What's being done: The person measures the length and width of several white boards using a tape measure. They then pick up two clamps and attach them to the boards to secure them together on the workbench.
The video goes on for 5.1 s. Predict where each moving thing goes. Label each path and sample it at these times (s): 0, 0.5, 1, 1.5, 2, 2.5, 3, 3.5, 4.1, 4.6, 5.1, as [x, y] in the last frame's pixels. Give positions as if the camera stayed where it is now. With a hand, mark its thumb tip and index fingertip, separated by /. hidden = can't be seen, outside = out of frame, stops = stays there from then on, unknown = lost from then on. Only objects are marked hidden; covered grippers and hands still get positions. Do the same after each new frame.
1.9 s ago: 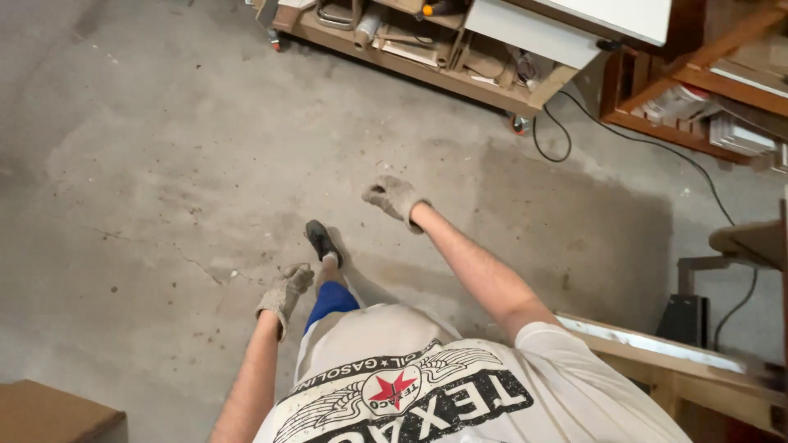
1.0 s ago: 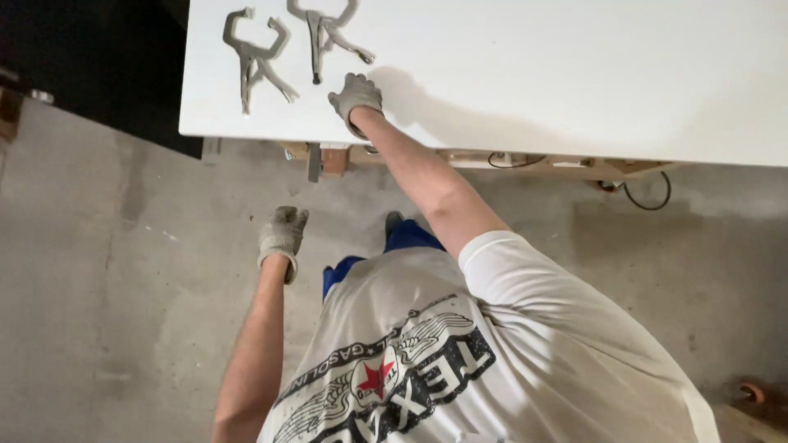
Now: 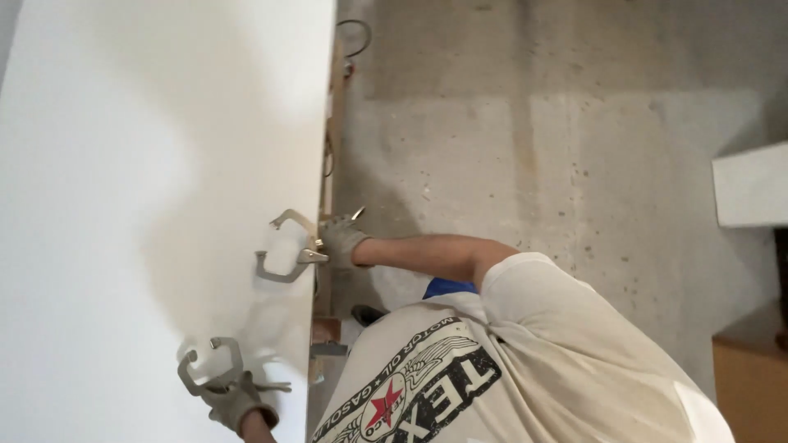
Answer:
metal locking C-clamp: [308, 247] [625, 204] [735, 136] outside outside outside outside outside outside outside outside
metal locking C-clamp: [222, 380] [460, 194] [669, 15] outside outside outside outside stops
left hand: [247, 374]/[214, 380] [452, 212]/[432, 185] [640, 51]/[636, 24] outside outside outside outside outside outside outside outside
right hand: [331, 264]/[326, 244] [616, 225]/[610, 211] [713, 148]/[704, 154] [785, 95]/[779, 101] outside outside outside outside outside outside outside

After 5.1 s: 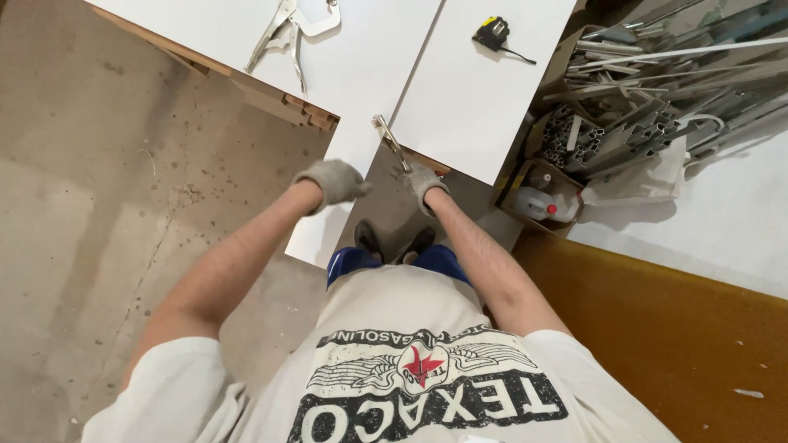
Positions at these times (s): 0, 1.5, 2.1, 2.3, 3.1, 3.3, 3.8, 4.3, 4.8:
metal locking C-clamp: [394, 146] [405, 166] stops
metal locking C-clamp: [291, 25] outside outside outside outside outside outside outside outside
left hand: [370, 185]/[358, 181] [602, 39]/[603, 12] outside outside outside outside outside outside [496, 150]/[492, 147]
right hand: [392, 183]/[403, 174] [616, 45]/[596, 29] outside outside outside outside outside outside [426, 64]/[413, 46]

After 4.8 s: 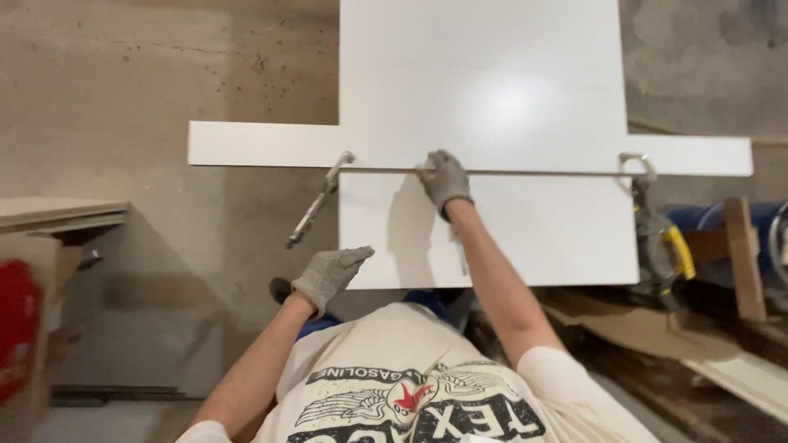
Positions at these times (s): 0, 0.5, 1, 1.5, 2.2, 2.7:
left hand: [364, 258]/[368, 255] [183, 237]/[183, 242] [128, 162]/[136, 164] [207, 207]/[200, 205] [389, 248]/[400, 244] [492, 251]/[499, 245]
right hand: [421, 175]/[431, 159] [389, 147]/[418, 147] [374, 152]/[394, 159] [264, 279]/[283, 280] [429, 302]/[430, 300] [596, 287]/[589, 286]

